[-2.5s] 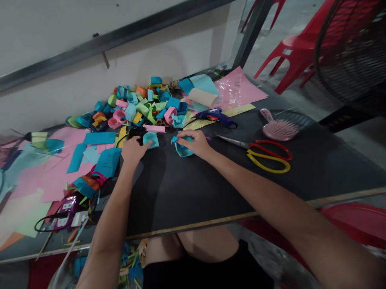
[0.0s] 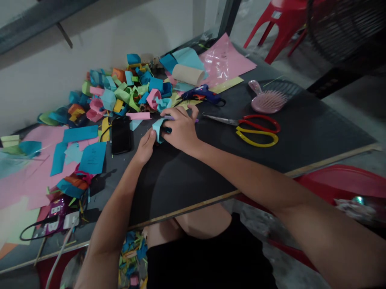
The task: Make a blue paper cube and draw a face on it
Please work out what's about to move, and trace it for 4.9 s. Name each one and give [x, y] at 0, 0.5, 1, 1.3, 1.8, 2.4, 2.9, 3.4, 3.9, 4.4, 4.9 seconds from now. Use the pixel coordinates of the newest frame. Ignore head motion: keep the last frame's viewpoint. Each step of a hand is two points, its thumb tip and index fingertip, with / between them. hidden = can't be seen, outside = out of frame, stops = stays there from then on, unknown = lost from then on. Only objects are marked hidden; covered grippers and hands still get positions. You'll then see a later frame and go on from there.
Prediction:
light blue paper cube half with dark blue insert: [168, 131] hidden hidden hidden [170, 126] [169, 126] [167, 133] [167, 134] [166, 143] [167, 148] [167, 147]
light blue paper cube half: [159, 128] [157, 129] [159, 128] [158, 127] [159, 129] [160, 133] [157, 138] [158, 138] [158, 125] [159, 127] [161, 128]
right hand: [161, 128]/[162, 131] [160, 124]/[158, 131] [160, 128]/[160, 131] [160, 128]/[160, 125] [164, 125]/[164, 127] [165, 126]/[162, 121] [161, 134]/[158, 129] [162, 133]/[159, 131] [159, 126]/[160, 126] [156, 130]/[157, 128] [156, 131]/[158, 130]

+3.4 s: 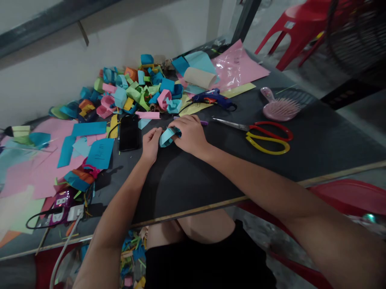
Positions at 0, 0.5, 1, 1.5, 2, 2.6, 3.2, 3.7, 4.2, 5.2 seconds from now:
light blue paper cube half with dark blue insert: [176, 133] [175, 143] [175, 148] [174, 147] [171, 145] [171, 139] [154, 131] [161, 139] [162, 140] [158, 134]
light blue paper cube half: [167, 137] [169, 124] [169, 126] [171, 127] [165, 132] [172, 119] [165, 130] [169, 133] [171, 133] [177, 127]
left hand: [162, 126]/[163, 136] [163, 131]/[164, 127] [166, 132]/[166, 132] [165, 133]/[167, 132] [162, 132]/[165, 128] [175, 153]/[162, 120] [156, 133]/[153, 119] [167, 143]/[163, 125] [166, 150]/[165, 121] [156, 145]/[153, 118]
right hand: [171, 132]/[168, 130] [170, 125]/[170, 125] [166, 128]/[167, 126] [166, 129]/[168, 129] [168, 132]/[165, 119] [177, 113]/[171, 114] [167, 130]/[162, 117] [173, 135]/[160, 119] [178, 141]/[166, 117] [182, 137]/[182, 107]

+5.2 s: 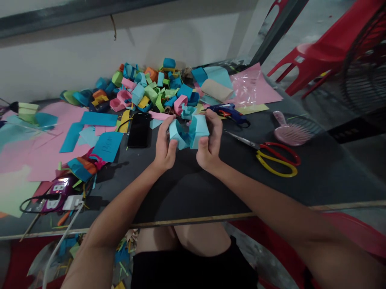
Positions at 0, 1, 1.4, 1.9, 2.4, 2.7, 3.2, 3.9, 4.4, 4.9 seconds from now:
light blue paper cube half with dark blue insert: [178, 134] [179, 141] [177, 137] [177, 137] [171, 141] [172, 142] [170, 144] [170, 143] [183, 137] [181, 138]
light blue paper cube half: [198, 131] [188, 140] [186, 138] [182, 138] [173, 135] [174, 135] [172, 141] [172, 140] [183, 133] [183, 134]
left hand: [176, 144]/[176, 118] [175, 151]/[180, 127] [172, 144]/[179, 126] [168, 137]/[177, 126] [158, 124]/[178, 125] [163, 125]/[181, 127] [164, 127]/[179, 128] [163, 123]/[187, 128] [183, 146]/[182, 125] [182, 146]/[181, 131]
right hand: [202, 141]/[208, 112] [187, 150]/[189, 124] [181, 149]/[185, 121] [180, 153]/[182, 117] [182, 142]/[170, 128] [180, 142]/[171, 129] [175, 147]/[166, 129] [173, 156]/[166, 128] [182, 141]/[181, 125] [185, 139]/[182, 127]

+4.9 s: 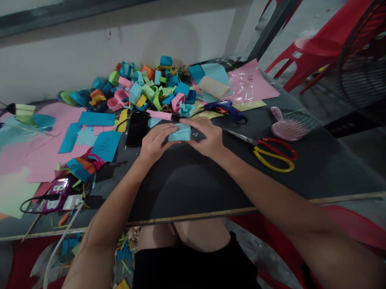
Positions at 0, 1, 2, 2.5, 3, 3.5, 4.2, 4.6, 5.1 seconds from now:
light blue paper cube half with dark blue insert: [179, 136] [179, 137] [178, 132] [179, 131] [179, 131] [183, 122] [175, 131] stops
light blue paper cube half: [180, 132] [180, 134] [178, 129] [179, 127] [179, 127] [183, 119] [175, 129] stops
left hand: [180, 143]/[178, 129] [169, 135]/[176, 127] [175, 136]/[176, 120] [175, 137]/[176, 125] [179, 141]/[178, 125] [177, 137]/[173, 129] [172, 130]/[171, 124] stops
right hand: [183, 136]/[180, 125] [183, 135]/[181, 126] [182, 136]/[182, 123] [185, 131]/[184, 124] [182, 134]/[183, 115] [181, 135]/[182, 117] [178, 142]/[176, 131] [179, 137]/[176, 127] [180, 133]/[178, 125]

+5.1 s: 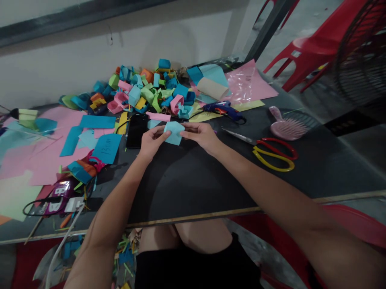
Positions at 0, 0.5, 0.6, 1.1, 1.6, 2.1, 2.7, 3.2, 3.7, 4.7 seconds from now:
light blue paper cube half with dark blue insert: [174, 133] [175, 131] [173, 133] [170, 137] [170, 137] [168, 139] [184, 163] [176, 144] stops
light blue paper cube half: [174, 132] [175, 129] [173, 131] [170, 136] [170, 135] [168, 137] [184, 161] [177, 142] stops
purple pen: [211, 132] [211, 132] [211, 132] [211, 132] [211, 132] [197, 126] [188, 122] [202, 104] [204, 132] [229, 115]
left hand: [171, 133]/[170, 127] [171, 134]/[170, 124] [172, 135]/[169, 122] [173, 141]/[170, 123] [172, 146]/[169, 125] [166, 133]/[170, 130] [185, 171]/[192, 148] [185, 149]/[176, 130] [184, 145]/[182, 136] [160, 135]/[164, 135]
right hand: [179, 135]/[177, 126] [179, 136]/[177, 125] [179, 137]/[175, 129] [174, 147]/[170, 130] [174, 147]/[172, 124] [180, 138]/[178, 127] [190, 129]/[183, 119] [199, 117]/[192, 116] [191, 123]/[189, 139] [222, 102]/[226, 119]

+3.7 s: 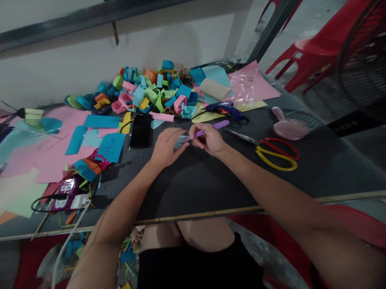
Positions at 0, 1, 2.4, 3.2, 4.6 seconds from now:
purple pen: [209, 130] [232, 114] [214, 127] [201, 133] [194, 136]
left hand: [187, 143]/[185, 135] [164, 134]/[168, 134] [175, 151]/[167, 133] [182, 157]/[175, 140] [182, 157]/[174, 140]
right hand: [195, 122]/[192, 138] [225, 102]/[229, 119] [201, 122]/[204, 132] [188, 131]/[199, 134] [185, 131]/[194, 138]

